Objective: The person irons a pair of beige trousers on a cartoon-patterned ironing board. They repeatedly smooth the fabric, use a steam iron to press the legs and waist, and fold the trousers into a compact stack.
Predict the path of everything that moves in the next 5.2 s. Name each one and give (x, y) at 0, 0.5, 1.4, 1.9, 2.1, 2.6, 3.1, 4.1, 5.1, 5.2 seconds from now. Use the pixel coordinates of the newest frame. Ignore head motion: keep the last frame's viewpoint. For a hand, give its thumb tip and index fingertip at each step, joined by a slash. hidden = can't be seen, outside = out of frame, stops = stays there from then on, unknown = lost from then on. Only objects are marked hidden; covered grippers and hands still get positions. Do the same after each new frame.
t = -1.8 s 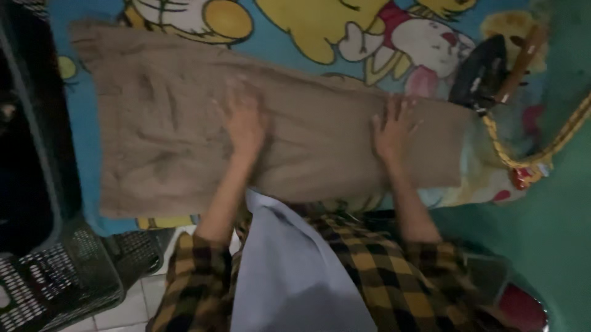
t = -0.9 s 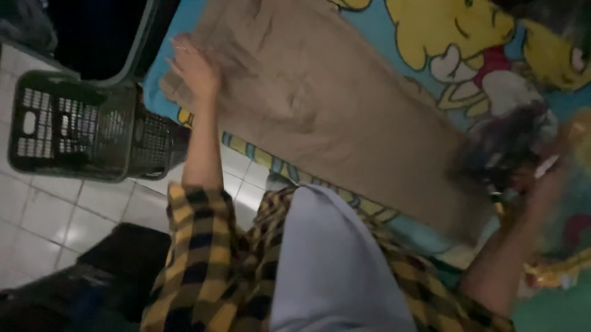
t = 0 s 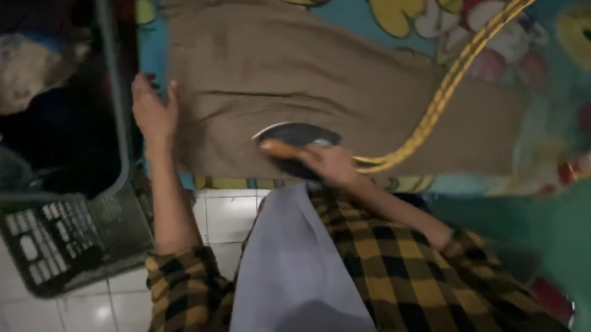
beige trousers: (319, 101) (333, 108) (325, 106) (319, 101) (311, 120) (309, 102) (299, 102) (295, 111) (287, 99) (287, 99)
black steam iron with wooden handle and yellow hose: (297, 149) (506, 154) (383, 115) (372, 61) (323, 80) (220, 24) (177, 44) (270, 54) (155, 165) (178, 179)
left hand: (171, 85)/(155, 83) (200, 86)/(159, 65) (159, 60)/(157, 66) (158, 53)/(157, 71) (154, 47)/(153, 59) (160, 54)/(149, 54) (154, 65)/(138, 59) (176, 148)/(163, 151) (119, 172)/(109, 173) (118, 162)/(108, 161)
right hand: (304, 155)/(310, 153) (525, 158)/(499, 172) (378, 131)/(387, 126) (368, 71)/(373, 67) (320, 91)/(327, 84) (232, 39)/(249, 31) (209, 53)/(235, 55) (325, 51)/(341, 58) (193, 176)/(208, 160) (217, 182)/(231, 166)

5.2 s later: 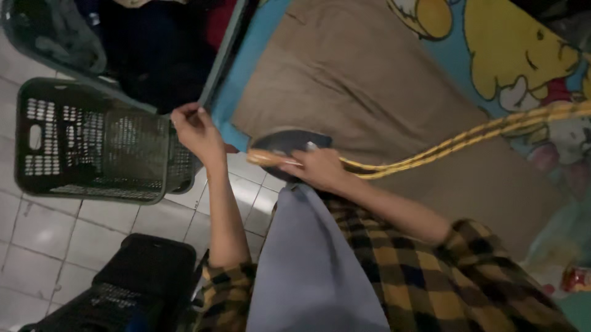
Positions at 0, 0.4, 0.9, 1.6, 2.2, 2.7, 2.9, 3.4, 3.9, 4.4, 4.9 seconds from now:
beige trousers: (388, 124) (396, 130) (387, 147) (408, 150) (401, 147) (405, 142) (400, 137) (403, 133) (426, 154) (386, 142) (370, 129)
black steam iron with wooden handle and yellow hose: (288, 155) (444, 124) (397, 116) (486, 175) (494, 228) (527, 165) (483, 187) (565, 257) (500, 256) outside outside
left hand: (203, 112)/(196, 108) (275, 75)/(255, 65) (247, 63)/(248, 67) (277, 57)/(266, 45) (398, 79)/(415, 58) (422, 51)/(425, 46) (419, 46)/(416, 45) (426, 44)/(421, 43) (478, 108)/(482, 101) (429, 235)/(433, 232) (310, 50)/(304, 31)
right hand: (283, 167)/(296, 157) (465, 124)/(465, 123) (400, 119)/(409, 109) (503, 181)/(506, 178) (511, 236)/(510, 236) (536, 162)/(531, 167) (490, 188)/(488, 198) outside/(574, 272) (515, 266)/(513, 272) outside outside

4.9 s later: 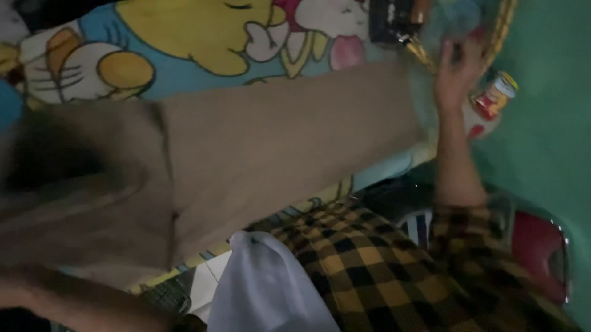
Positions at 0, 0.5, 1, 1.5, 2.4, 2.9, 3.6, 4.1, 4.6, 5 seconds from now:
beige trousers: (208, 166) (219, 170) (220, 160) (231, 146) (222, 168) (218, 167) (219, 163) (221, 171) (232, 168) (228, 183)
black steam iron with wooden handle and yellow hose: (397, 18) (397, 18) (397, 18) (397, 18) (397, 18) (397, 18) (397, 18) (397, 18) (317, 50) (154, 140)
left hand: (70, 209)/(48, 206) (311, 155)/(309, 139) (405, 107)/(398, 111) (403, 99)/(400, 98) (333, 185)/(340, 162) (112, 171)/(99, 166) (137, 177)/(122, 170) (120, 185)/(98, 181) (114, 172)/(81, 181) (126, 189)/(123, 193)
right hand: (448, 49)/(452, 48) (415, 121)/(422, 116) (422, 125)/(421, 114) (429, 124)/(433, 120) (366, 105)/(379, 77) (358, 90)/(372, 63) (349, 89)/(361, 64) outside (347, 7)/(341, 28) (137, 131)/(156, 117)

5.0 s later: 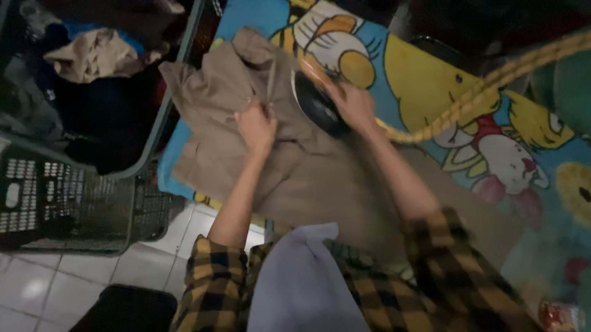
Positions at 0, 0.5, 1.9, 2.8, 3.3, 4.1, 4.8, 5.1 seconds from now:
beige trousers: (328, 175) (327, 165) (324, 140) (352, 176) (358, 174) (352, 175) (352, 171) (350, 163)
black steam iron with wooden handle and yellow hose: (320, 100) (316, 76) (461, 197) (389, 236) (400, 237) (402, 238) (400, 238) (377, 227)
left hand: (269, 106)/(262, 106) (270, 109)/(258, 101) (283, 142)/(279, 135) (292, 152)/(286, 130) (304, 135)/(304, 118) (325, 172)/(331, 158) (317, 198)/(305, 171) (261, 175)/(264, 165)
right hand: (328, 86)/(337, 90) (321, 57)/(328, 63) (482, 202)/(481, 210) (398, 248)/(421, 218) (410, 247)/(431, 237) (405, 248)/(422, 243) (407, 248)/(422, 238) (389, 228)/(398, 209)

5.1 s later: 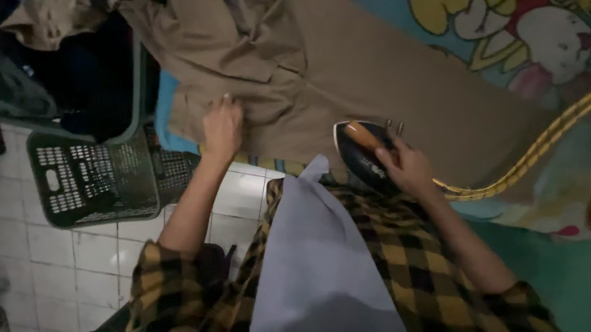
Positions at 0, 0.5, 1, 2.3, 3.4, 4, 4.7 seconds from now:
beige trousers: (337, 88) (329, 98) (325, 87) (339, 88) (341, 100) (337, 101) (318, 108)
black steam iron with wooden handle and yellow hose: (369, 152) (241, 130) (355, 141) (534, 149) (469, 165) (551, 167) outside
left hand: (235, 117)/(236, 106) (241, 56)/(246, 52) (151, 109)/(144, 112) (295, 73)/(303, 70) (331, 29)/(332, 2) (313, 28)/outside (176, 83)/(150, 76)
right hand: (378, 151)/(390, 129) (219, 139)/(233, 135) (360, 143)/(368, 143) (583, 145)/(564, 159) (496, 178)/(499, 178) outside/(589, 179) (442, 72)/(450, 74)

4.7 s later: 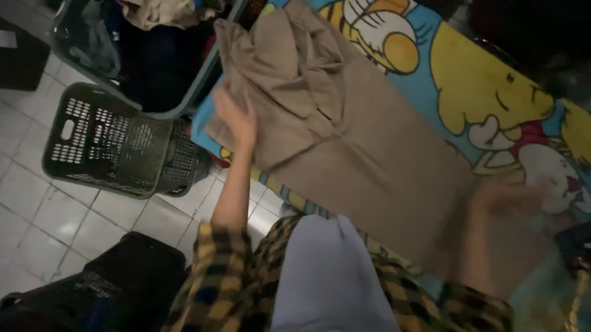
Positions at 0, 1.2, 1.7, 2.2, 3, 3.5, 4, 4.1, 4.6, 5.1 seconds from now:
beige trousers: (365, 157) (370, 159) (354, 149) (360, 142) (379, 143) (377, 149) (376, 146) (360, 140) (353, 145) (360, 148)
left hand: (247, 95)/(229, 83) (239, 117)/(229, 109) (346, 101)/(341, 88) (479, 222)/(483, 212) (510, 207)/(522, 197) (518, 242)/(526, 225) (519, 235)/(526, 215) (483, 200)/(489, 184) (208, 125)/(194, 131) (204, 109)/(212, 108)

